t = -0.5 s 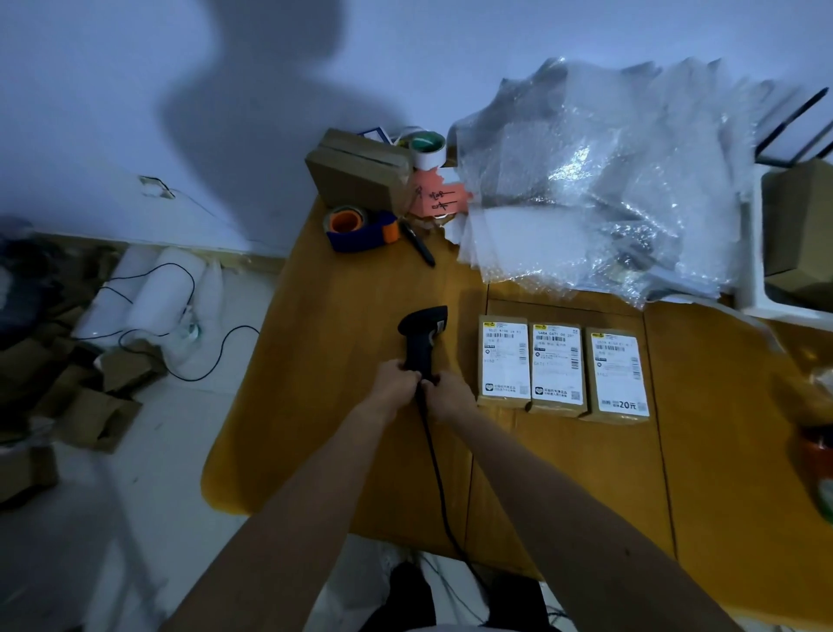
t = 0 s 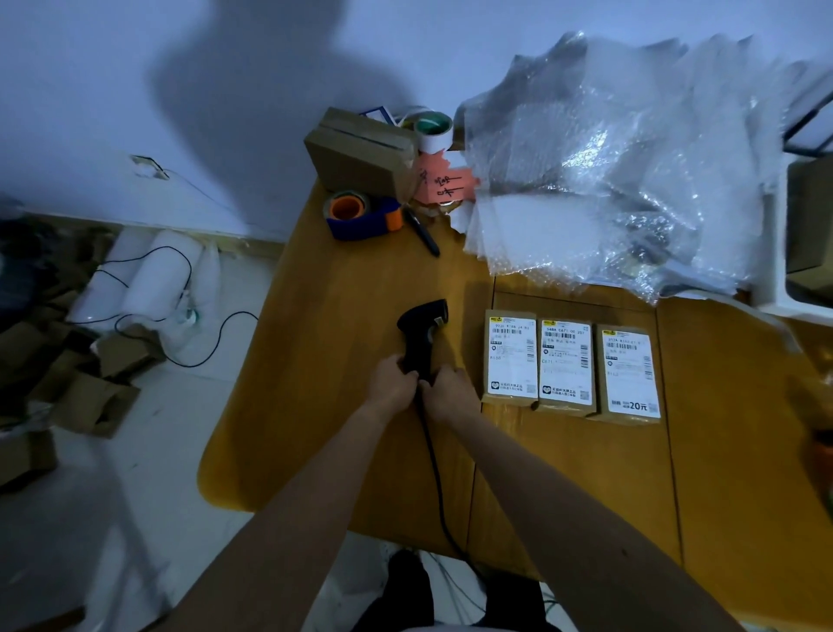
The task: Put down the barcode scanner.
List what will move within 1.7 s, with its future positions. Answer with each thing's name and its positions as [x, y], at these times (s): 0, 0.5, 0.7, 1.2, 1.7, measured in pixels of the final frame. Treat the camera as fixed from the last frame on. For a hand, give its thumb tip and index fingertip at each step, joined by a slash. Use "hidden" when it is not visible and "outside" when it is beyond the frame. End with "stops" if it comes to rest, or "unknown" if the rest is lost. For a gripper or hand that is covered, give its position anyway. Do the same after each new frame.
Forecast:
left hand: [411, 368]/[409, 359] [408, 358]/[399, 353] [432, 354]/[424, 352] [485, 385]/[469, 366] [499, 380]/[482, 356]
right hand: [422, 378]/[439, 379] [425, 368]/[434, 385] [450, 356]/[456, 374] [586, 377]/[587, 356] [635, 403]/[655, 400]

